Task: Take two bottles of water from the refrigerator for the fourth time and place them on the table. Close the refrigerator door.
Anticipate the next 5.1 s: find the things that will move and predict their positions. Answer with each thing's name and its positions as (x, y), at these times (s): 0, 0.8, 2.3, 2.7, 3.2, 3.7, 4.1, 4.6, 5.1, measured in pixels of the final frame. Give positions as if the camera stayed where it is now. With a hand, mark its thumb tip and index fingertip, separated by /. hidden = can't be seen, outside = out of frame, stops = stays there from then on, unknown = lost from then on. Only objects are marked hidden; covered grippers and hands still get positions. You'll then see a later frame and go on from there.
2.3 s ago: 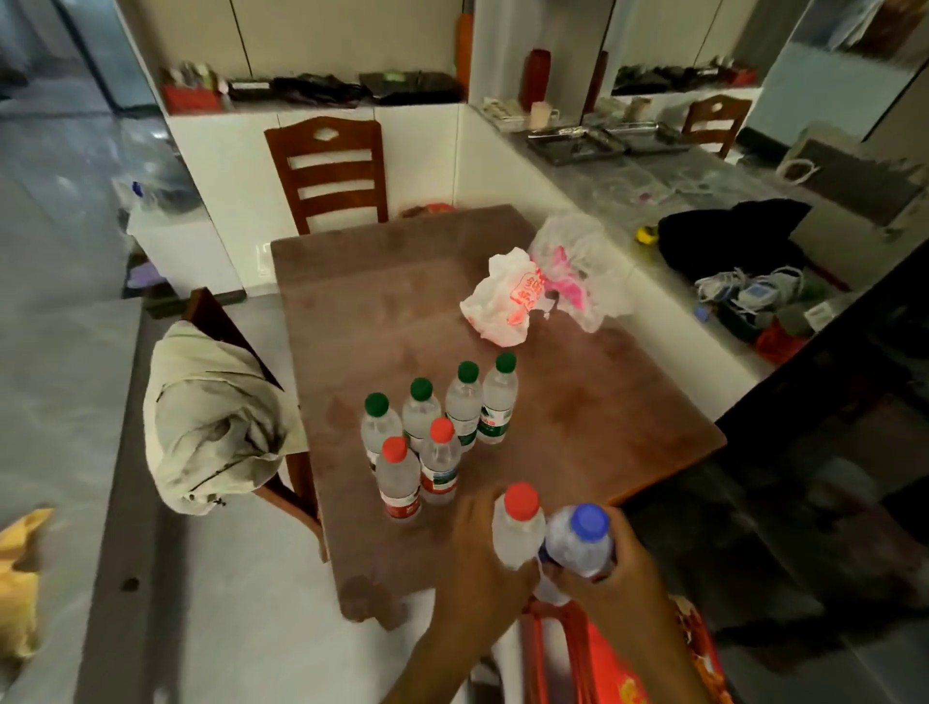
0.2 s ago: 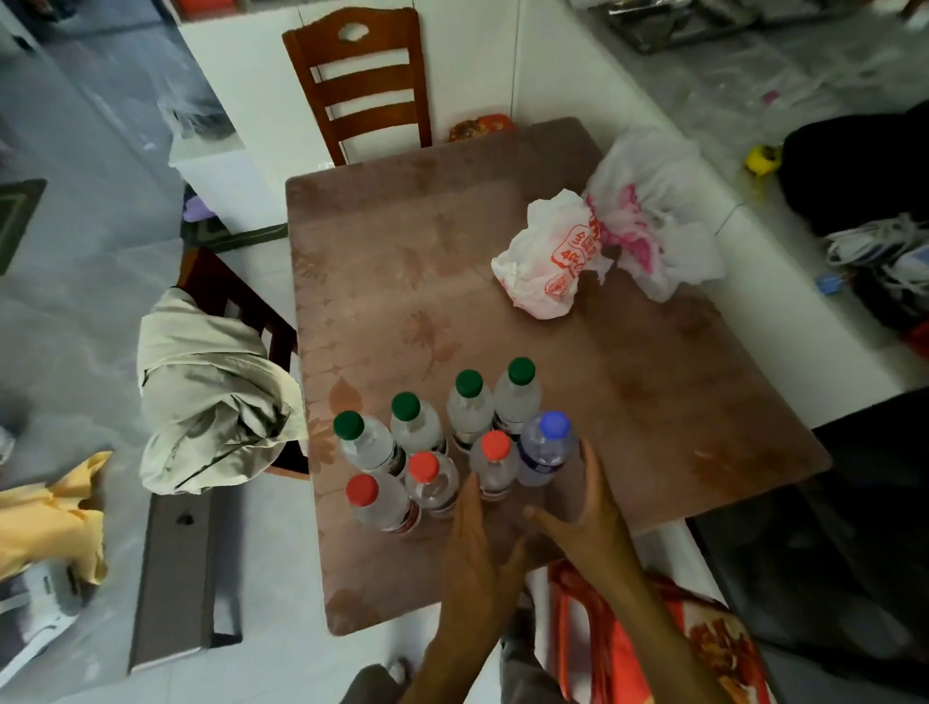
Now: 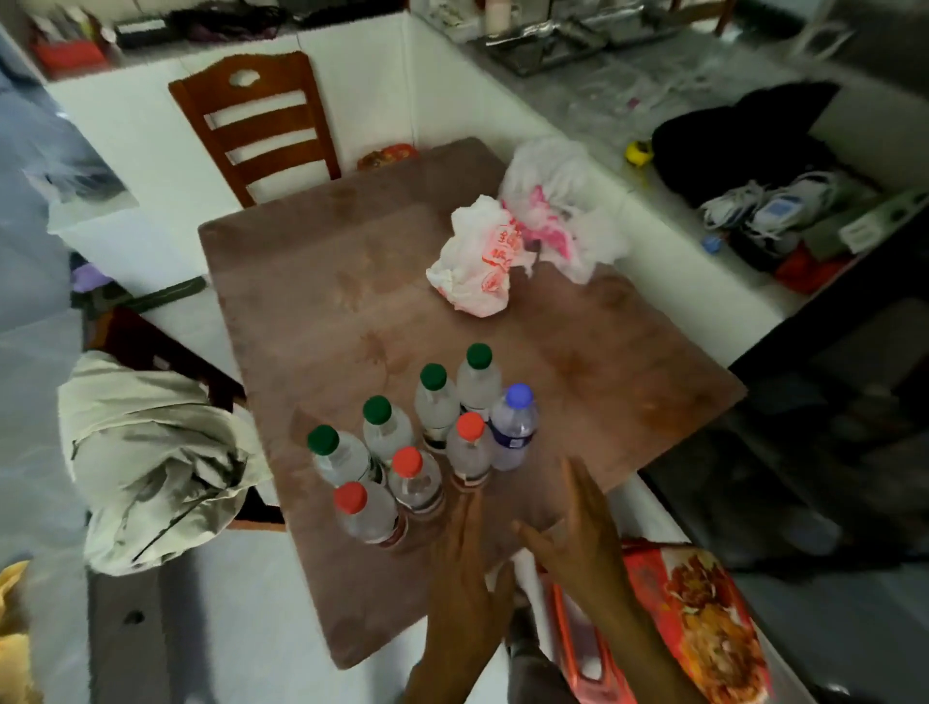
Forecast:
left hand: (507, 571)/(478, 508) outside unknown
right hand: (508, 533)/(564, 473) outside unknown

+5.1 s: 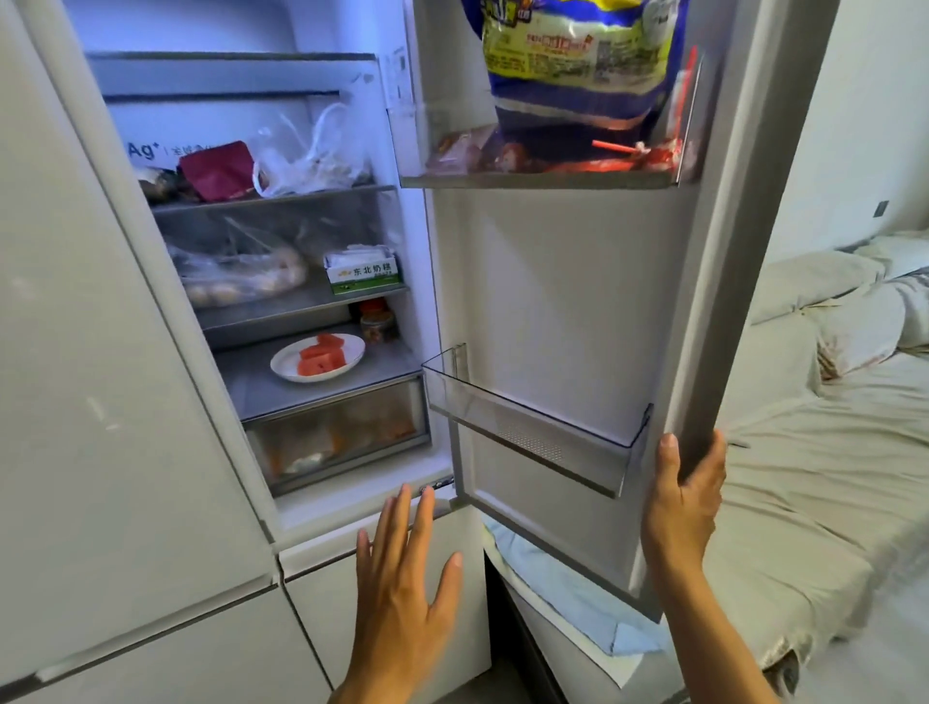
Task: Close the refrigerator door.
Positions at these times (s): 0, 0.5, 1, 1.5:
white right upper refrigerator door: (573, 276) (319, 341) (178, 258) (308, 239)
left hand: (454, 556)/(428, 490) (229, 609)/(191, 536) outside (96, 522)/(50, 476)
right hand: (673, 437)/(718, 427) (434, 575)/(507, 527) (245, 471)/(290, 407) (222, 453)/(235, 377)

